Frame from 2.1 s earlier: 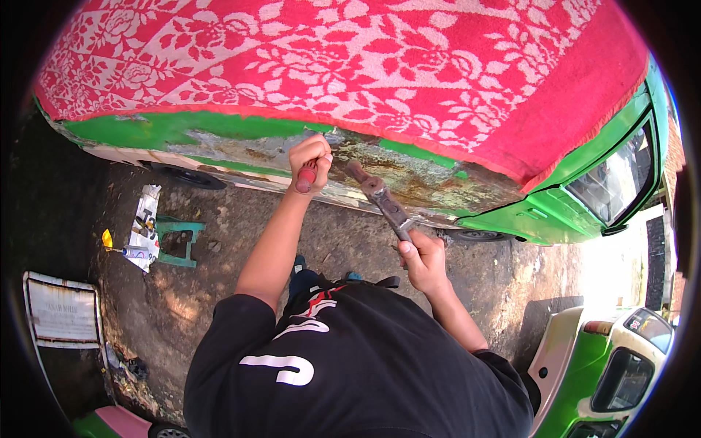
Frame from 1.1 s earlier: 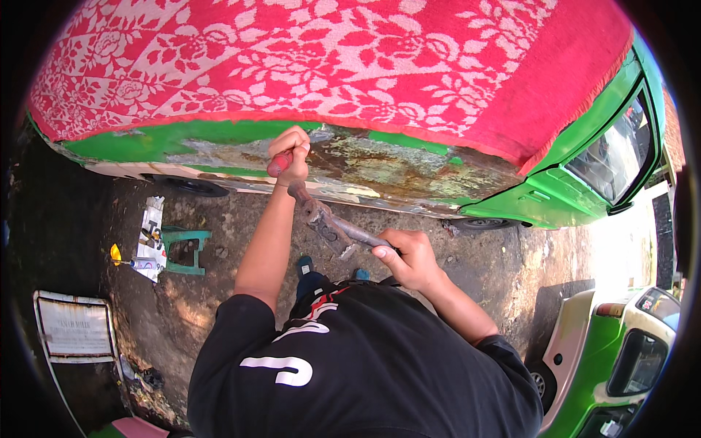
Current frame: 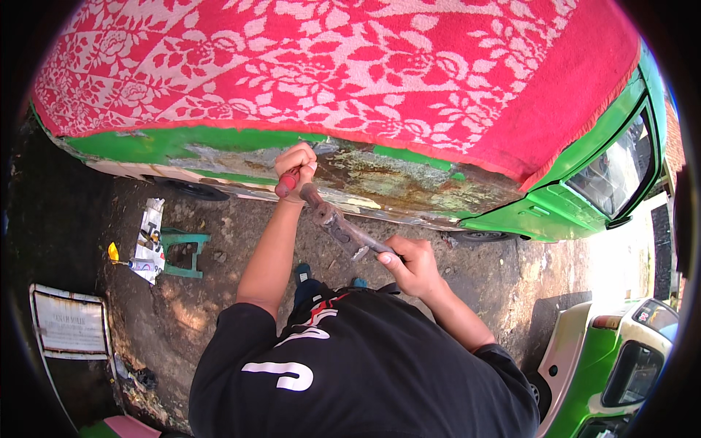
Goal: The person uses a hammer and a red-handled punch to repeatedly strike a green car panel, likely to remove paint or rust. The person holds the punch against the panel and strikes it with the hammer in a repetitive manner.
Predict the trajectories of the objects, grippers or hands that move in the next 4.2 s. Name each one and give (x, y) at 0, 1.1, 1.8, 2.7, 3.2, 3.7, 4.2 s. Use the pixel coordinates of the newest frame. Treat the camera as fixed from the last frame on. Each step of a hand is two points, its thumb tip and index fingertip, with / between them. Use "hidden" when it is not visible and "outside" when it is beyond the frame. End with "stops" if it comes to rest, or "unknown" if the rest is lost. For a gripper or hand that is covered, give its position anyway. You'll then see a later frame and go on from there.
red-handled punch: (290, 178) (297, 172) (297, 167) (311, 193) (317, 205) stops
metal hammer: hidden (329, 249) (330, 216) (399, 214) (406, 214) (401, 219) (400, 219)
left hand: (314, 163)/(302, 168) (320, 156)/(307, 163) (317, 155)/(305, 162) (332, 182)/(318, 182) (337, 199)/(318, 194) stops

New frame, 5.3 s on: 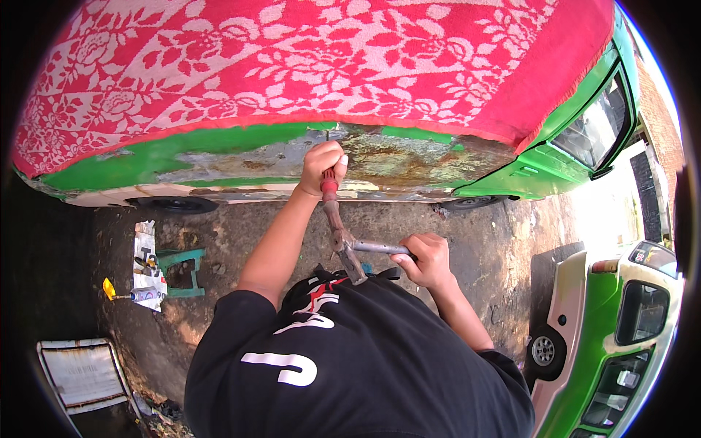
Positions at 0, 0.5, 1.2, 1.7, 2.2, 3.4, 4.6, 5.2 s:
red-handled punch: (329, 180) (328, 175) (327, 183) (323, 181) (327, 179) (326, 187) (331, 174) (337, 166)
metal hammer: (361, 245) (363, 226) (388, 222) (388, 215) (381, 218) (393, 222) (397, 239) (365, 220)
left hand: (345, 155)/(335, 161) (345, 151)/(335, 158) (344, 158)/(331, 166) (345, 157)/(328, 164) (344, 153)/(331, 162) (348, 161)/(331, 169) (350, 148)/(337, 157) (352, 142)/(339, 152)
right hand: (387, 257)/(404, 250) (384, 250)/(398, 246) (399, 247)/(404, 247) (402, 240)/(407, 242) (397, 245)/(404, 244) (403, 242)/(410, 240) (404, 250)/(407, 245) (387, 247)/(399, 246)

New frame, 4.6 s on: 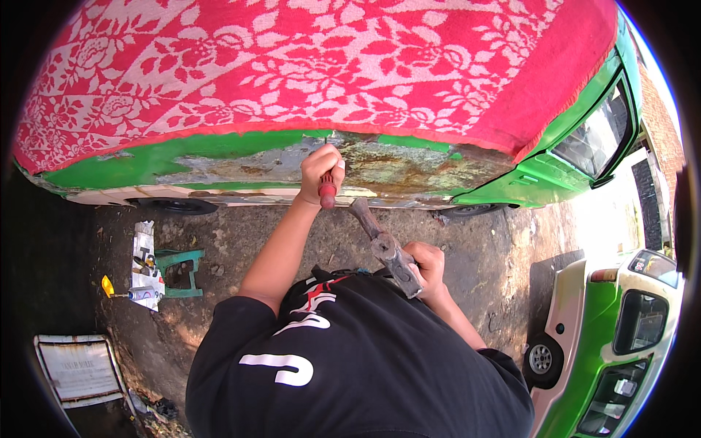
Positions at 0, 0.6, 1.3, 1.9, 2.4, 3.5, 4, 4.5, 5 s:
red-handled punch: (326, 186) (332, 178) (324, 200) (318, 195) (319, 188) (321, 190) (319, 192) (324, 171) (335, 196)
metal hammer: (390, 253) (359, 233) (380, 237) (383, 225) (373, 237) (375, 228) (371, 229) (395, 252) (394, 214)
left hand: (346, 160)/(333, 168) (348, 154)/(335, 164) (340, 174)/(327, 183) (336, 169)/(322, 176) (335, 163)/(324, 170) (335, 163)/(324, 170) (333, 165)/(323, 172) (334, 143)/(325, 155) (347, 172)/(336, 176)
right hand: (396, 264)/(400, 259) (379, 260)/(392, 259) (397, 260)/(402, 261) (395, 254)/(400, 258) (389, 261)/(394, 260) (390, 258)/(396, 261) (388, 256)/(394, 258) (390, 256)/(393, 253) (400, 247)/(401, 255)

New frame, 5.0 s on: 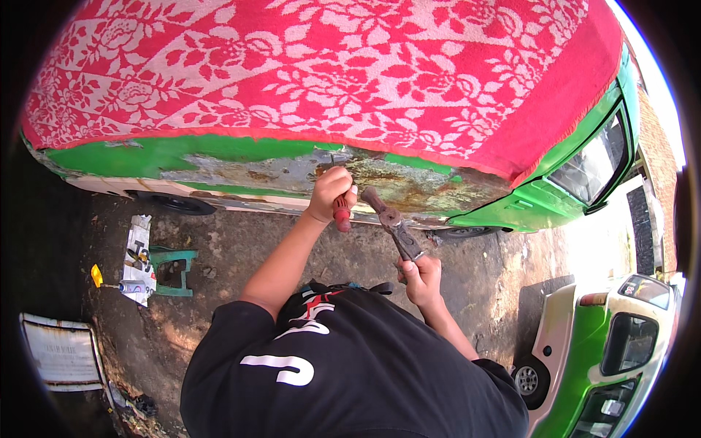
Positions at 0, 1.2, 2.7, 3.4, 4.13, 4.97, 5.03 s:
red-handled punch: (341, 208) (330, 201) (328, 206) (317, 208) (314, 205) (330, 202) (330, 200)
metal hammer: (396, 229) (399, 228) (398, 237) (386, 239) (379, 239) (367, 276) (371, 288)
left hand: (354, 185)/(343, 189) (345, 179)/(335, 184) (345, 183)/(330, 187) (335, 183)/(322, 187) (334, 183)/(321, 186) (343, 176)/(326, 182) (344, 177)/(326, 183)
right hand: (401, 260)/(400, 269) (402, 259)/(400, 269) (397, 267)/(394, 277) (382, 268)/(381, 279) (373, 270)/(372, 284) (357, 284)/(366, 285) (357, 292)/(365, 290)

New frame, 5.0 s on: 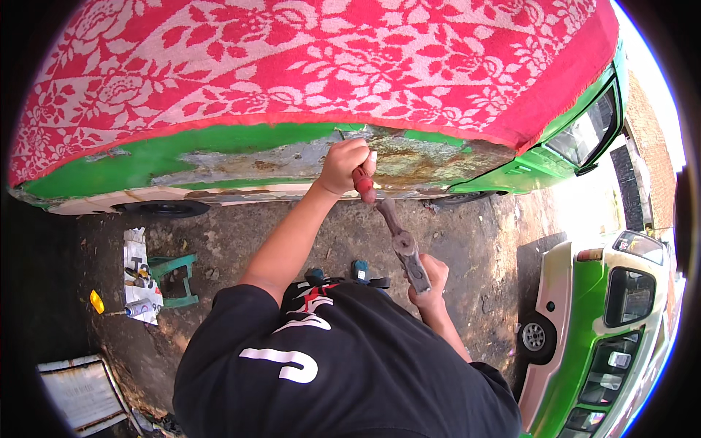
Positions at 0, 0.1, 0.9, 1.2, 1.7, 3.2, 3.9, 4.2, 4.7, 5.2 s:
red-handled punch: (361, 181) (360, 179) (350, 184) (352, 184) (359, 175) (363, 163) (342, 163) (357, 189) (354, 180) (354, 179)
metal hammer: (407, 251) (415, 263) (418, 225) (418, 224) (422, 266) (425, 230) (437, 245) (439, 222) (448, 222) (442, 222)
left hand: (372, 153)/(356, 160) (372, 154)/(355, 162) (367, 160)/(351, 164) (369, 158)/(352, 164) (373, 151)/(356, 157) (375, 140)/(357, 150) (355, 143)/(340, 156) (373, 164)/(356, 169) (369, 156)/(353, 160) (371, 154)/(353, 159)
right hand: (401, 260)/(406, 260) (405, 269)/(407, 265) (413, 255)/(406, 264) (412, 253)/(408, 264) (407, 268)/(403, 266) (404, 257)/(408, 265) (420, 269)/(410, 271) (426, 249)/(416, 254) (436, 255)/(420, 259) (431, 255)/(419, 258)

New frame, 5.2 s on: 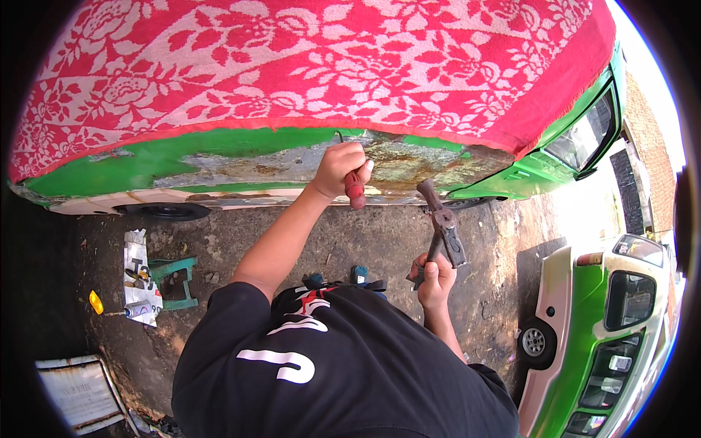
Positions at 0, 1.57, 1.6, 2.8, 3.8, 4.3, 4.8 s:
red-handled punch: (354, 187) (362, 170) (362, 169) (362, 159) (363, 192) (364, 186) (372, 185)
metal hammer: (440, 230) (425, 233) (432, 245) (404, 205) (453, 221) (452, 209) (446, 206)
left hand: (371, 163)/(353, 168) (375, 155)/(357, 159) (375, 155)/(357, 159) (380, 152)/(362, 154) (377, 175)/(360, 177) (377, 164)/(362, 168) (382, 162)/(365, 166)
right hand: (429, 263)/(418, 266) (411, 262)/(410, 274) (412, 263)/(410, 274) (407, 239)/(402, 258) (439, 251)/(427, 255) (452, 239)/(438, 248) (447, 236)/(438, 246)

